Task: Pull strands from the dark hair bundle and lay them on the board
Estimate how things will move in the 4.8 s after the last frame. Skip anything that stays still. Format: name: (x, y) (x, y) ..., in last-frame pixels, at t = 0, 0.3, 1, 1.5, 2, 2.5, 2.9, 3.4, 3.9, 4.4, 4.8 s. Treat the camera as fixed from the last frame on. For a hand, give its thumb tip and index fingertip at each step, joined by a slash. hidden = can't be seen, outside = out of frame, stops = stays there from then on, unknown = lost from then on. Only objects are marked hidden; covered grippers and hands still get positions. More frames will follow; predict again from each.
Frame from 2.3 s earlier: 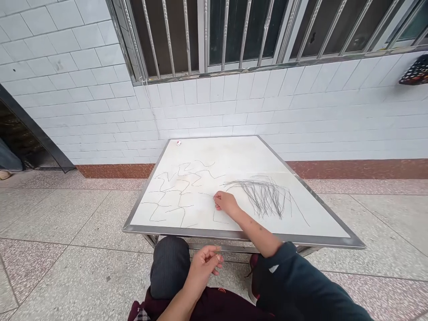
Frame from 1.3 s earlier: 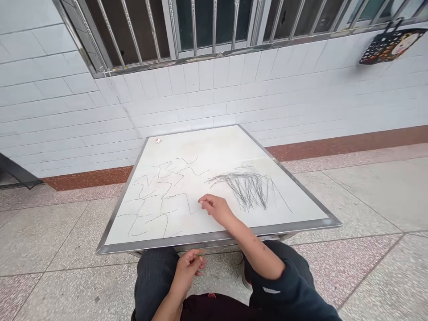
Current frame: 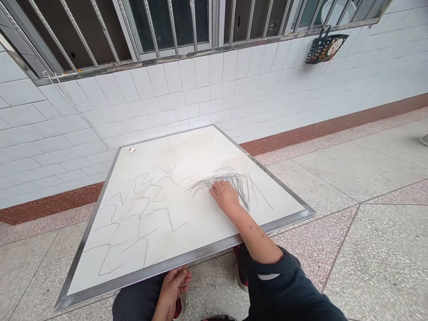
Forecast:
thin dark strand: hidden hidden hidden hidden hidden (223, 176) (223, 170) (220, 172) (234, 167) (200, 198) (184, 276)
left hand: (187, 268)/(188, 266) (188, 268)/(188, 267) (188, 268)/(188, 270) (190, 269)/(189, 268) (190, 269)/(189, 269) (192, 271)/(191, 269) (193, 270)/(192, 268) (192, 270)/(192, 268) (195, 269)/(194, 268) (186, 273)/(190, 262) (162, 288)/(166, 268)
right hand: (213, 190)/(214, 191) (221, 189)/(220, 192) (217, 179)/(214, 179) (218, 179)/(215, 180) (223, 177)/(219, 178) (228, 176)/(224, 177) (229, 173)/(224, 171) (228, 177)/(222, 173) (241, 172)/(235, 168) (211, 200)/(202, 200) (195, 276)/(188, 275)

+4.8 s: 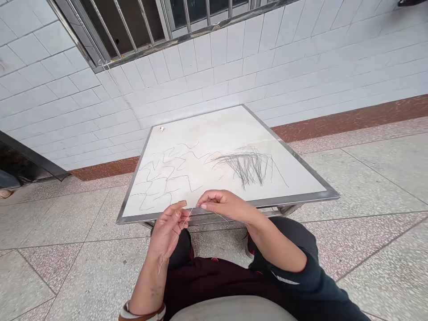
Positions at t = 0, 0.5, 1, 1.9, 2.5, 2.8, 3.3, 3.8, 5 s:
thin dark strand: (195, 208) (187, 232) (178, 220) (171, 230) (165, 235) (170, 234) (171, 230) (169, 235) (174, 236)
left hand: (181, 212)/(184, 204) (187, 224)/(184, 206) (173, 226)/(157, 207) (168, 227)/(164, 214) (161, 229)/(157, 217) (162, 227)/(159, 218) (161, 226)/(159, 218) (161, 227)/(160, 217) (169, 228)/(171, 219)
right hand: (202, 206)/(198, 207) (194, 214)/(190, 211) (186, 223)/(182, 212) (176, 232)/(176, 231) (169, 240)/(171, 240) (176, 237)/(177, 239) (180, 237)/(177, 240) (173, 240)/(174, 237) (181, 242)/(175, 242)

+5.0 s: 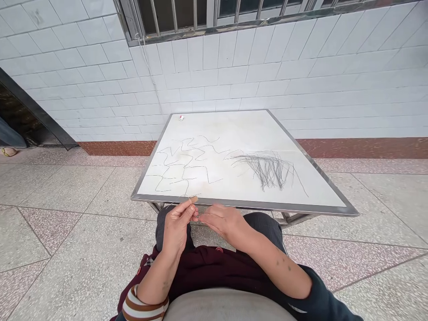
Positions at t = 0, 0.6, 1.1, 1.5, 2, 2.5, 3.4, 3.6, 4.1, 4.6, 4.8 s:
thin dark strand: (198, 216) (206, 213) (207, 213) (213, 210) (213, 207) (216, 207) (221, 204) (220, 204) (219, 204) (210, 186) (207, 183)
left hand: (195, 207)/(195, 199) (202, 211)/(202, 200) (199, 207)/(198, 198) (206, 211)/(201, 197) (206, 211)/(202, 196) (213, 218)/(214, 210) (219, 223)/(211, 203) (217, 221)/(208, 202) (221, 216)/(210, 202) (210, 220)/(210, 212) (210, 221)/(211, 214)
right hand: (206, 222)/(199, 221) (212, 221)/(205, 222) (212, 220)/(208, 210) (216, 210)/(215, 198) (217, 208)/(218, 196) (221, 200)/(216, 199) (219, 198)/(218, 201) (218, 200)/(217, 202) (218, 198)/(215, 199) (213, 185)/(210, 187) (212, 181)/(208, 183)

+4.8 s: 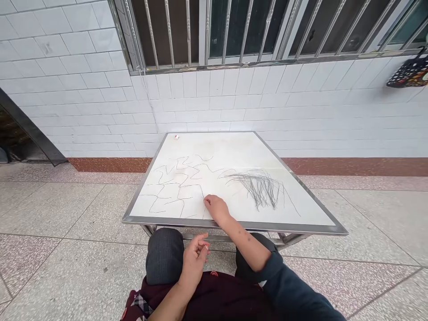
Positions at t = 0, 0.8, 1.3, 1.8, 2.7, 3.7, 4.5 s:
thin dark strand: (204, 204) (202, 204) (202, 204) (202, 205) (206, 217) (199, 197) (199, 197)
left hand: (208, 246)/(208, 237) (207, 247)/(207, 239) (202, 233)/(205, 226) (194, 211)/(191, 201) (201, 217)/(197, 205) (213, 233)/(214, 226) (210, 246)/(213, 245)
right hand: (208, 201)/(205, 204) (217, 186)/(212, 186) (223, 201)/(216, 204) (215, 208)/(211, 208) (219, 207)/(213, 211) (216, 207)/(212, 207) (225, 201)/(220, 200)

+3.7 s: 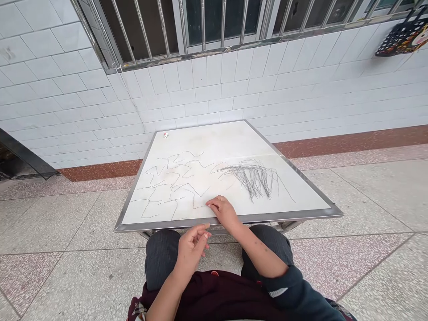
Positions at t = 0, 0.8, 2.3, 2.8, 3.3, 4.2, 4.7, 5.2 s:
thin dark strand: hidden hidden hidden (237, 169) (243, 170) (231, 169) (210, 200) (205, 213)
left hand: (207, 234)/(208, 225) (207, 244)/(210, 242) (216, 240)/(214, 240) (216, 241)/(214, 241) (219, 242)/(217, 242) (198, 179)/(194, 172) (201, 201)/(201, 197) (189, 206)/(190, 201)
right hand: (210, 204)/(206, 205) (218, 197)/(213, 197) (237, 169)/(235, 170) (239, 172)/(237, 174) (246, 172)/(245, 172) (240, 176)/(236, 176) (222, 203)/(214, 206) (220, 206)/(210, 215)

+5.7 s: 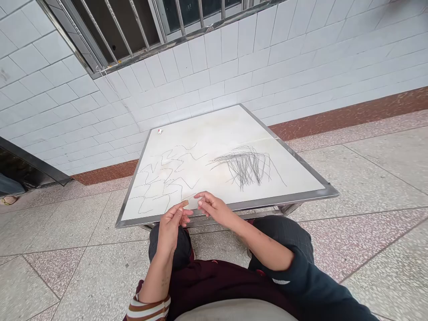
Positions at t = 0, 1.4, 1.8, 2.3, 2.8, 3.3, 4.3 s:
left hand: (183, 208)/(186, 203) (193, 210)/(190, 204) stops
right hand: (199, 202)/(195, 200) (200, 210)/(196, 210) (199, 211)/(197, 211) (198, 211)/(196, 211) (197, 212)/(195, 213) stops

